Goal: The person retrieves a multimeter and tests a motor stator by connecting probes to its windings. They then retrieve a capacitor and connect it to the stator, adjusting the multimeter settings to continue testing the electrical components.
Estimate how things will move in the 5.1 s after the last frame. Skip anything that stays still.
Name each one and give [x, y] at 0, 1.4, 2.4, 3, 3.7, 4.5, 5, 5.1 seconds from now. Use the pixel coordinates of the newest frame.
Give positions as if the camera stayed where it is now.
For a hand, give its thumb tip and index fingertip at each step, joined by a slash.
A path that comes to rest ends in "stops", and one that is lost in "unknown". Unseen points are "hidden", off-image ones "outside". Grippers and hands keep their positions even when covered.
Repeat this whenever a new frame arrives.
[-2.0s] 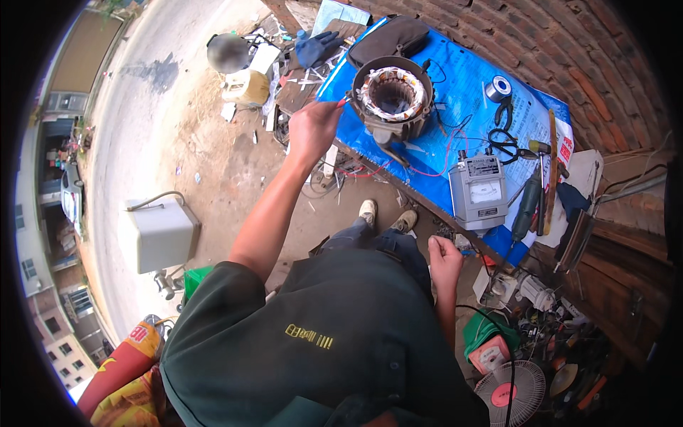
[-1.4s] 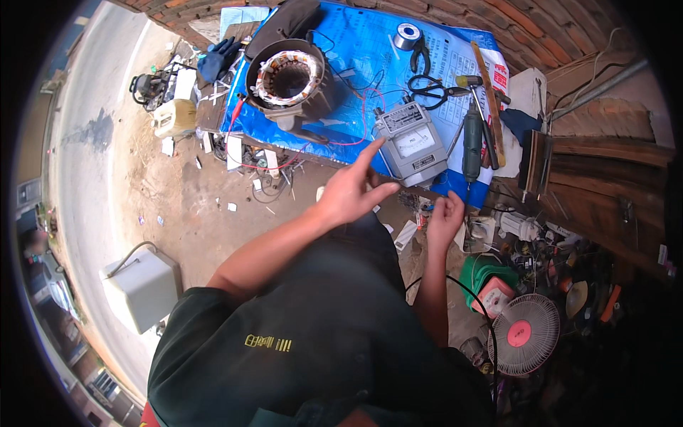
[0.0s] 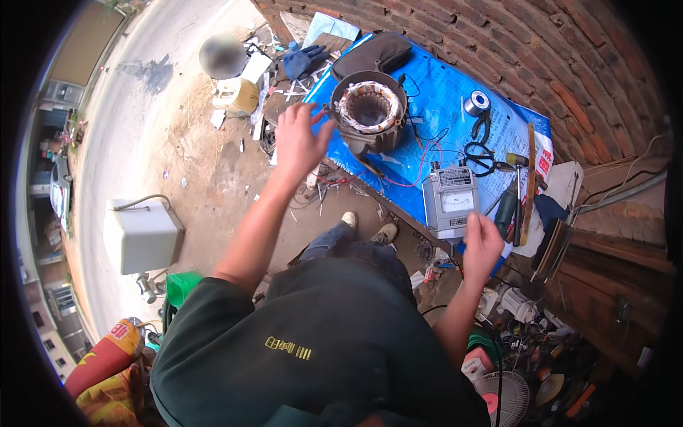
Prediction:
grey analog test meter: [452, 201] [435, 191] [453, 198] [459, 205] [440, 194] stops
red test probe lead: [319, 115] [541, 195] [619, 154] [572, 331] [415, 244] [440, 242] [441, 244] [448, 243]
black test probe lead: [418, 128] [418, 128] [610, 142] [600, 336] [396, 306] hidden hidden hidden
left hand: [330, 121]/[319, 112] [424, 241]/[435, 234] [476, 206]/[431, 168] [443, 220]/[490, 192] [435, 226]/[473, 220] [436, 227]/[471, 221] [436, 231]/[474, 217] [439, 236]/[473, 219]
right hand: [471, 218]/[469, 216] [560, 216]/[554, 202] [637, 150]/[634, 142] [600, 342]/[604, 331] [405, 320]/[401, 323] [438, 250]/[433, 245] [433, 256]/[438, 251] [445, 257]/[448, 253]

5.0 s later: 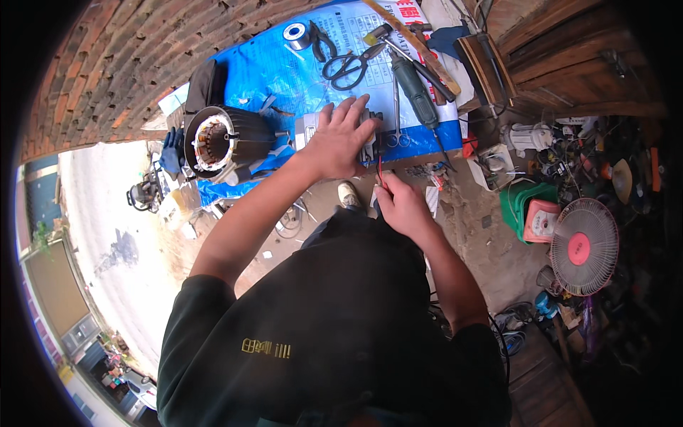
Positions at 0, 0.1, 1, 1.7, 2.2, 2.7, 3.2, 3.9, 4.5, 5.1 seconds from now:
red test probe lead: [380, 171] [382, 165] hidden [390, 191] [404, 163] [390, 166] [375, 170] [401, 116] [401, 109] [403, 109]
black test probe lead: hidden hidden hidden hidden hidden hidden [374, 180] [399, 133] [401, 130] [400, 128]
left hand: [362, 166]/[377, 123] [368, 168]/[378, 125] [377, 140]/[378, 115] [376, 145]/[377, 122] [382, 144]/[377, 113] [378, 141]/[378, 115] [379, 140]/[378, 125] [385, 133]/[385, 127] [384, 125]/[376, 123] [386, 124]/[377, 123]
right hand: [379, 188]/[381, 179] [388, 180]/[388, 173] [377, 111]/[374, 113] [393, 155]/[395, 152] [386, 112]/[385, 111] [378, 114]/[373, 115] [379, 182]/[380, 182] [401, 138]/[397, 137] [400, 139]/[400, 130] [398, 131]/[400, 127]

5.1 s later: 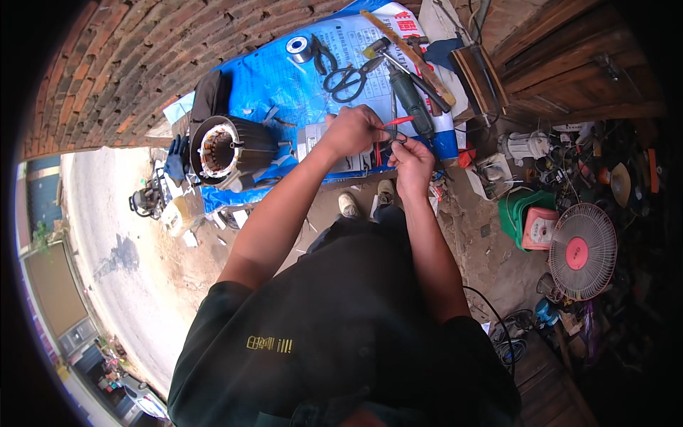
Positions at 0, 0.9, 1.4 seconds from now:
grey analog test meter: [338, 153] [334, 146] [409, 212]
red test probe lead: [399, 121] [376, 146] [441, 206]
left hand: [383, 135]/[374, 134] [350, 121]/[334, 100] [398, 231]/[396, 217]
right hand: [395, 142]/[397, 137] [348, 175]/[341, 180] [406, 207]/[386, 195]

